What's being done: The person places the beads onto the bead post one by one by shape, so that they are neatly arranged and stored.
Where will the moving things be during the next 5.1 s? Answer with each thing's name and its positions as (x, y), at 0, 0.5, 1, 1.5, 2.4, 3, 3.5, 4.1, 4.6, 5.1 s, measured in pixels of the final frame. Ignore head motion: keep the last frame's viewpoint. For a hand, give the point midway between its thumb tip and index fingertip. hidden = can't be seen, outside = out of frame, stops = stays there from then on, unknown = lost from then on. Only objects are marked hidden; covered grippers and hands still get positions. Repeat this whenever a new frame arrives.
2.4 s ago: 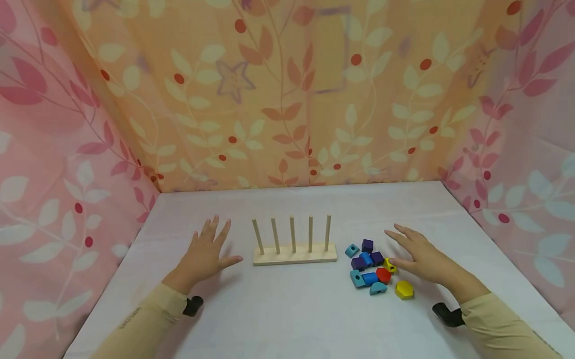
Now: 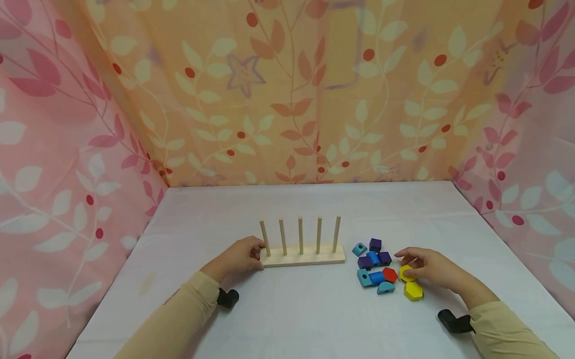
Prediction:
yellow hexagonal bead: (406, 273) (398, 244) (358, 214) (318, 207) (264, 213) (260, 216) (262, 227) (267, 246) (267, 251) (267, 252)
right hand: (399, 269) (393, 241) (357, 213) (317, 207) (262, 212) (257, 215) (264, 222) (266, 246) (270, 251) (271, 252)

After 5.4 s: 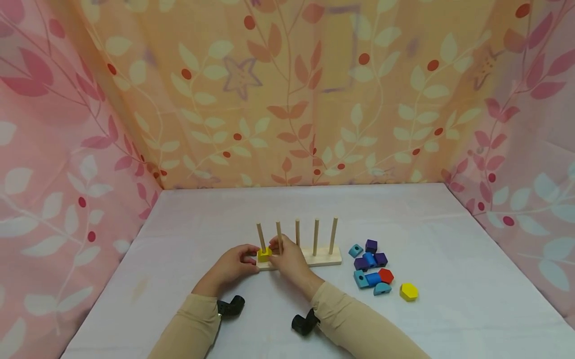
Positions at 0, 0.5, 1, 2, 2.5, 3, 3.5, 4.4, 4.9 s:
red hexagonal bead: (385, 275) (385, 275) (385, 275) (385, 275) (385, 275) (385, 276) (385, 278) (375, 248) (355, 233)
right hand: (268, 252) (276, 249) (310, 253) (382, 264) (385, 276) (383, 279) (382, 282) (372, 254) (351, 238)

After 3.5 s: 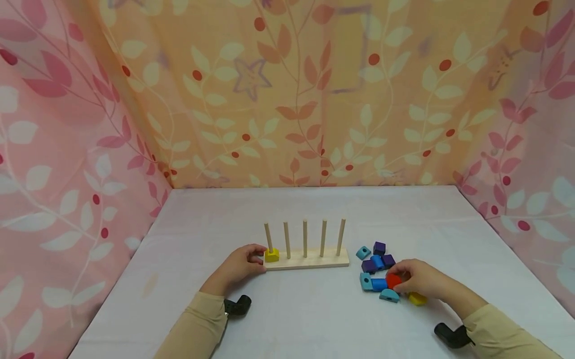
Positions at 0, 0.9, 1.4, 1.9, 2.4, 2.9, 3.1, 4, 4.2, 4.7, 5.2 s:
red hexagonal bead: (394, 281) (384, 251) (364, 235) (326, 224) (293, 220) (271, 215) (267, 216) (266, 222) (266, 225) (269, 236) (271, 245)
right hand: (390, 285) (380, 256) (359, 239) (321, 228) (286, 221) (266, 217) (262, 218) (263, 218) (267, 217) (268, 234) (270, 243)

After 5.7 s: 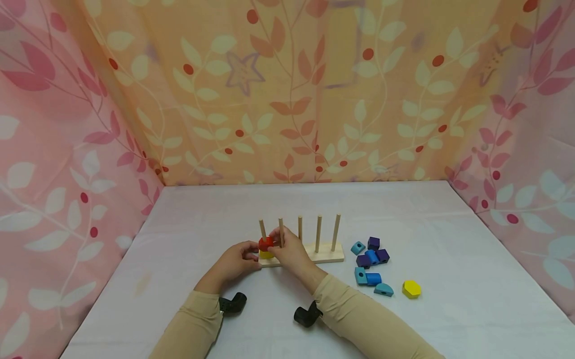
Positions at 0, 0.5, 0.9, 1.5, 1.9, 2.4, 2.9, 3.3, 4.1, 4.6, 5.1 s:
yellow hexagonal bead: (411, 289) (411, 289) (411, 289) (411, 289) (411, 289) (411, 289) (412, 289) (414, 293) (397, 264) (359, 243) (323, 226)
right hand: (267, 243) (270, 241) (282, 246) (337, 247) (377, 249) (403, 270) (409, 288) (410, 293) (394, 267) (357, 244) (321, 229)

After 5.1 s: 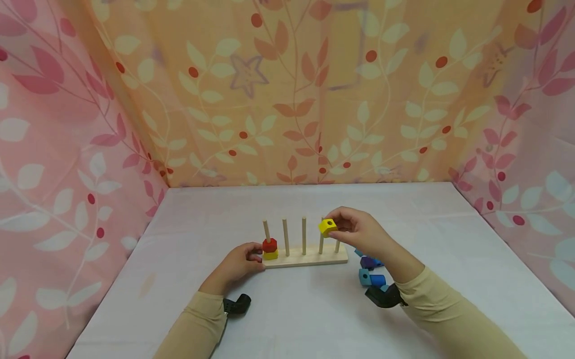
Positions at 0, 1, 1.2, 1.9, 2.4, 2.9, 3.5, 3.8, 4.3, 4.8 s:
yellow hexagonal bead: (327, 226) (270, 213) (267, 212) (264, 219) (267, 227) (268, 237) stops
right hand: (325, 230) (267, 216) (263, 215) (262, 219) (267, 222) (269, 236) (273, 235) (281, 240) (311, 251) (354, 258)

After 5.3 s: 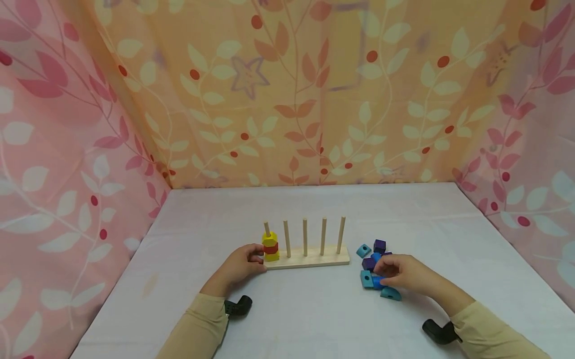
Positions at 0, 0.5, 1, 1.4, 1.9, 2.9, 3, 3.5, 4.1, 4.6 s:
blue cylindrical bead: (378, 282) (379, 281) (381, 275) (378, 267) (356, 249) (303, 215) (298, 214) (286, 211) (285, 212) (284, 220)
right hand: (377, 280) (376, 283) (377, 279) (374, 270) (351, 252) (299, 219) (295, 217) (284, 213) stops

